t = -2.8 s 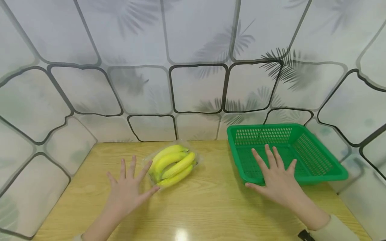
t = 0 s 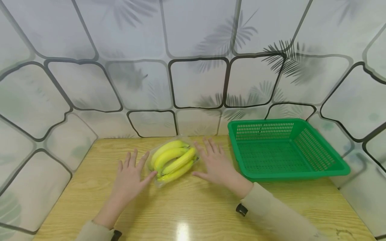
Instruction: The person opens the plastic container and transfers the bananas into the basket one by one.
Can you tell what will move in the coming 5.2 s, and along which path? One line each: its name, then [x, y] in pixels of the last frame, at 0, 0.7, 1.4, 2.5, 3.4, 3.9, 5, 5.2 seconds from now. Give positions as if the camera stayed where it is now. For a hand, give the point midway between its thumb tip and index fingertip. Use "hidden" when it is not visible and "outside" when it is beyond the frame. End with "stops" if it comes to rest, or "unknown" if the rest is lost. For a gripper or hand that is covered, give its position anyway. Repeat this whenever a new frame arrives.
clear plastic clamshell container of bananas: [173, 161] [173, 161] [173, 161] [177, 163] [181, 164] [184, 166] [192, 171] [193, 171]
left hand: [152, 161] [155, 162] [156, 162] [161, 163] [164, 164] [166, 165] [174, 169] unknown
right hand: [193, 157] [188, 157] [189, 158] [195, 164] [200, 172] [203, 177] [213, 188] [214, 189]

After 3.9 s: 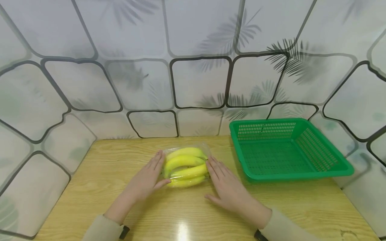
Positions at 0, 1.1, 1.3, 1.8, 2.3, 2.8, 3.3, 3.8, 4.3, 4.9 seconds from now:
clear plastic clamshell container of bananas: [186, 167] [194, 172] [195, 173] [199, 176] [201, 178] stops
left hand: [168, 166] [176, 171] unknown
right hand: [205, 179] [215, 189] [217, 191] [221, 195] [223, 197] [227, 196] [234, 193] stops

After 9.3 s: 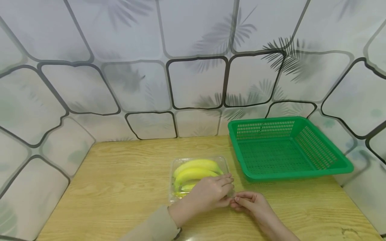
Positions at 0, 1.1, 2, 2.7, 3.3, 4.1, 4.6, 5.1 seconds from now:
left hand: [232, 192] [231, 192] [223, 190] [206, 189] [191, 187] [180, 187] [177, 189] [176, 190]
right hand: [232, 197] [233, 196] [239, 196] [226, 198] [214, 202] [196, 206] [188, 210] [184, 212]

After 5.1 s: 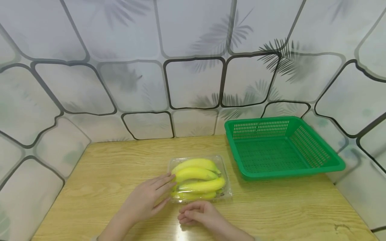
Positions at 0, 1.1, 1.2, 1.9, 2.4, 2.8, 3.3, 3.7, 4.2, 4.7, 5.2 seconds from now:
right hand: [182, 212] [177, 206] [177, 205] [172, 204] [170, 204] stops

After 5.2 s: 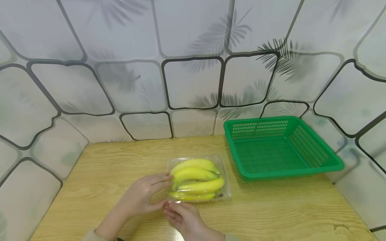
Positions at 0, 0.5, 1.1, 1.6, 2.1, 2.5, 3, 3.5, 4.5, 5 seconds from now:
left hand: [170, 191] [168, 186] [167, 175] [166, 167] [166, 158] [166, 149] [167, 137] [169, 134] [168, 139] [166, 145]

